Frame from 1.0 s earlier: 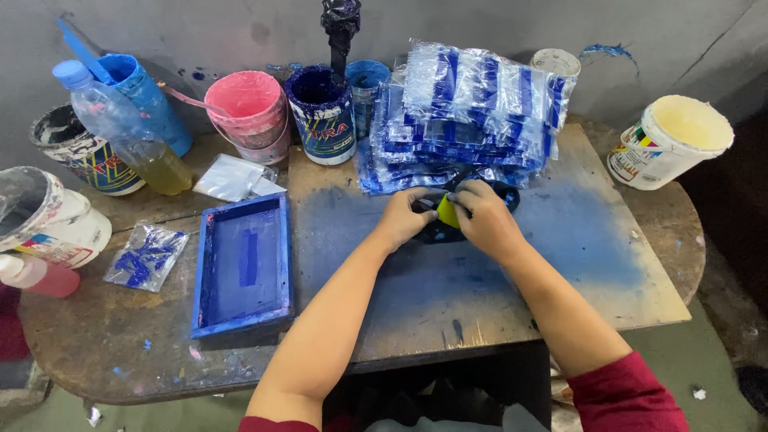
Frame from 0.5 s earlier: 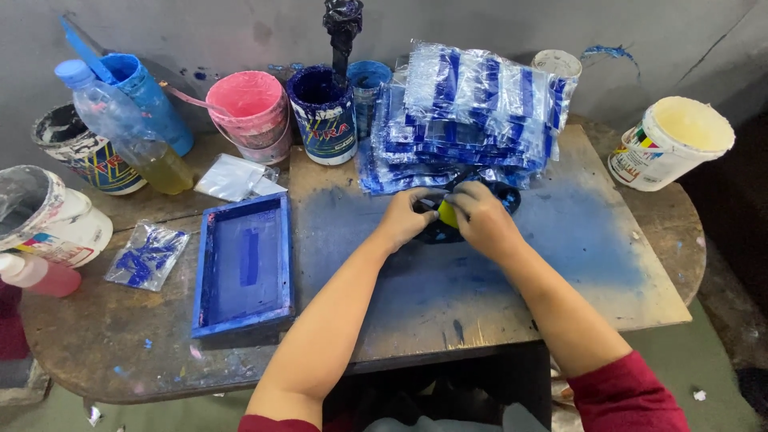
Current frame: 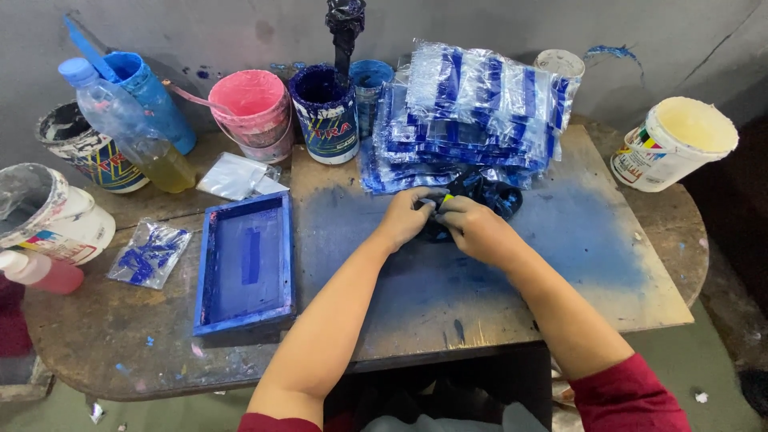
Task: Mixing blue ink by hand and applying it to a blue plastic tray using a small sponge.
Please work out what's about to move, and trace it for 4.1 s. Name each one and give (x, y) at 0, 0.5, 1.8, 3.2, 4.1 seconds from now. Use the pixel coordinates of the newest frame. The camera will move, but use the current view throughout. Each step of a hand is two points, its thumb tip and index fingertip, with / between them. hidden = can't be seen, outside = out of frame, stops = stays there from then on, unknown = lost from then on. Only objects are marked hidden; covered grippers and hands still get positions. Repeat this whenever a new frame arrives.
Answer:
right hand: (447, 222)/(443, 222) (476, 224)/(463, 226) (486, 200)/(483, 194) (476, 210)/(471, 210) (464, 191)/(467, 187)

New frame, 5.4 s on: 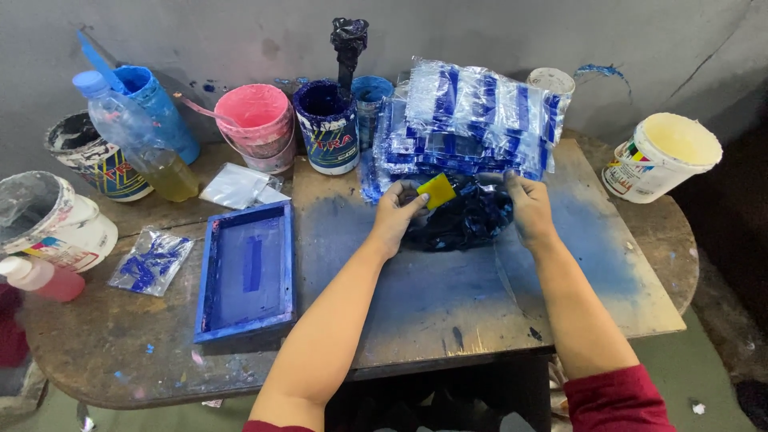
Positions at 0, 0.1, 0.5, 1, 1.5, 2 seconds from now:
dark ink-stained rag: (463, 220) (463, 220) (457, 220) (453, 221) (468, 225) (550, 222)
right hand: (501, 162)/(490, 192) (498, 159)/(489, 196) (454, 239)/(452, 195) (460, 232)/(448, 204) (480, 230)/(471, 204) (562, 224)/(552, 199)

